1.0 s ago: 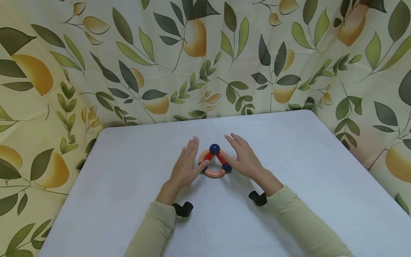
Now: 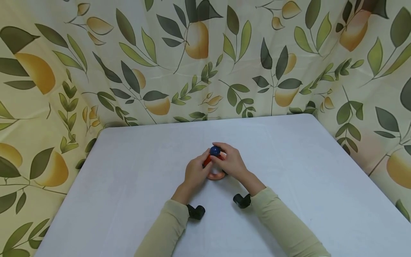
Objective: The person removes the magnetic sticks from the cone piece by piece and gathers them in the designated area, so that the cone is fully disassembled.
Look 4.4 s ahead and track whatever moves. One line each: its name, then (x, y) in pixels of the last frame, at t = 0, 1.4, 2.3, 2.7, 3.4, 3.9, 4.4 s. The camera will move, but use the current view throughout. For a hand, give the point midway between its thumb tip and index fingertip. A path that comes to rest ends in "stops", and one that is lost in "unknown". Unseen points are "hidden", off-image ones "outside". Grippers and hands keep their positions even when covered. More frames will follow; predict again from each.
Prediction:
curved peach magnetic stick: (216, 177) (204, 181) (202, 184) hidden hidden hidden (213, 181)
left hand: (219, 155) (213, 157) (212, 164) (224, 167) (228, 168) (232, 165) (221, 151)

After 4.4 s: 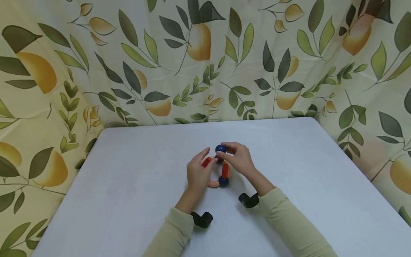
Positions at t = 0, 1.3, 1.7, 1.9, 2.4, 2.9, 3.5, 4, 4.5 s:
blue magnetic ball: (220, 150) (223, 149) (233, 147) (239, 149) (244, 152) stops
left hand: (221, 154) (228, 152) (228, 153) (229, 153) (228, 153) (228, 153) (227, 167) (231, 178) (233, 178)
right hand: (226, 149) (230, 147) (239, 144) (245, 146) (251, 151) (252, 152) (252, 148) (238, 168) (230, 172)

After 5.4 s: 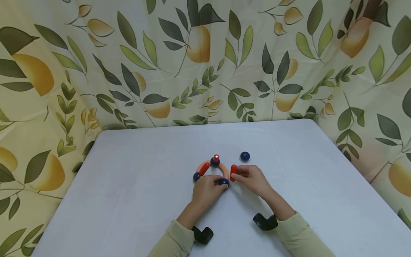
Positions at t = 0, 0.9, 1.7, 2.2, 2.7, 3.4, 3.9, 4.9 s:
red magnetic stick: (233, 173) (249, 176) stops
red magnetic stick: (204, 168) (204, 168) (204, 168) (204, 168) (204, 168) (204, 168) (204, 169) (223, 165)
left hand: (233, 181) (232, 182) (232, 181) (222, 180) (211, 169) (208, 174) stops
right hand: (239, 173) (255, 176) (256, 176) (258, 170) (233, 168) (212, 168) (210, 168) (228, 163)

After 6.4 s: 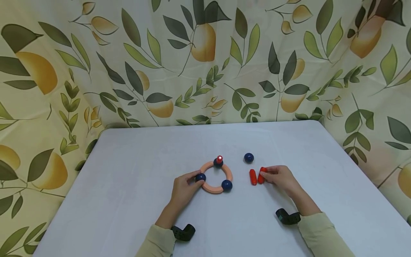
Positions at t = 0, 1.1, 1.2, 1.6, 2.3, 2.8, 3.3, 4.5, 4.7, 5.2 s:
red magnetic stick: (220, 159) (220, 159) (220, 159) (220, 159) (218, 160) (220, 157) (220, 161) (260, 165) (267, 168) (270, 179)
left hand: (210, 176) (220, 161) (224, 160) stops
right hand: (268, 172) (265, 164) (260, 163) (241, 160) (223, 160) (225, 157) (227, 157) (268, 160) (276, 162) (277, 172)

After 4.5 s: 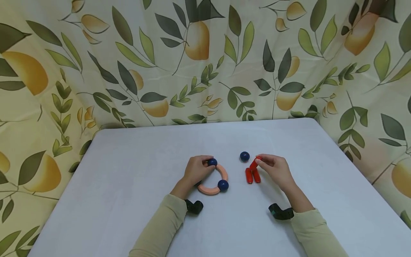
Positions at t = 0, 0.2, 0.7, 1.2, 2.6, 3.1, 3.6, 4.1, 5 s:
red magnetic stick: (255, 163) (262, 167) (266, 177) (262, 175) stops
left hand: (221, 161) (221, 162) (221, 162) (222, 161) (223, 192) (222, 193) (222, 193) (221, 195) (205, 183)
right hand: (263, 158) (271, 160) (272, 170) (267, 168) (237, 178) (228, 186) (226, 186) (227, 184) (216, 194)

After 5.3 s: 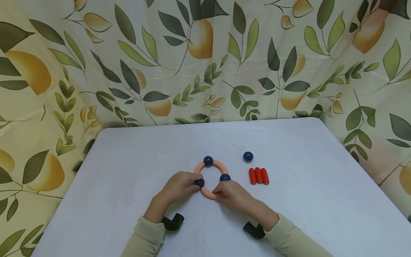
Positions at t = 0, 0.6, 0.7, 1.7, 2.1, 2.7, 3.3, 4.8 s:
curved peach magnetic stick: (210, 195) (229, 193) (237, 189) (272, 173) (274, 176) stops
blue magnetic ball: (200, 183) (200, 183) (200, 183) (200, 183) (200, 184) (199, 183) (205, 187) (213, 192)
blue magnetic ball: (225, 178) (225, 178) (225, 178) (225, 178) (225, 178) (225, 178) (229, 175) (223, 170)
blue magnetic ball: (208, 161) (208, 161) (208, 161) (208, 161) (208, 161) (208, 161) (205, 162) (196, 171)
curved peach magnetic stick: (198, 168) (198, 168) (198, 168) (198, 168) (198, 168) (198, 168) (200, 170) (202, 190)
curved peach magnetic stick: (220, 166) (220, 166) (220, 166) (220, 166) (220, 166) (220, 166) (218, 164) (208, 166)
left hand: (208, 183) (209, 182) (209, 183) (208, 184) (207, 183) (207, 184) (213, 187) (213, 190)
right hand: (220, 196) (239, 195) (247, 192) (280, 176) (282, 180) (280, 181) (246, 175) (214, 195)

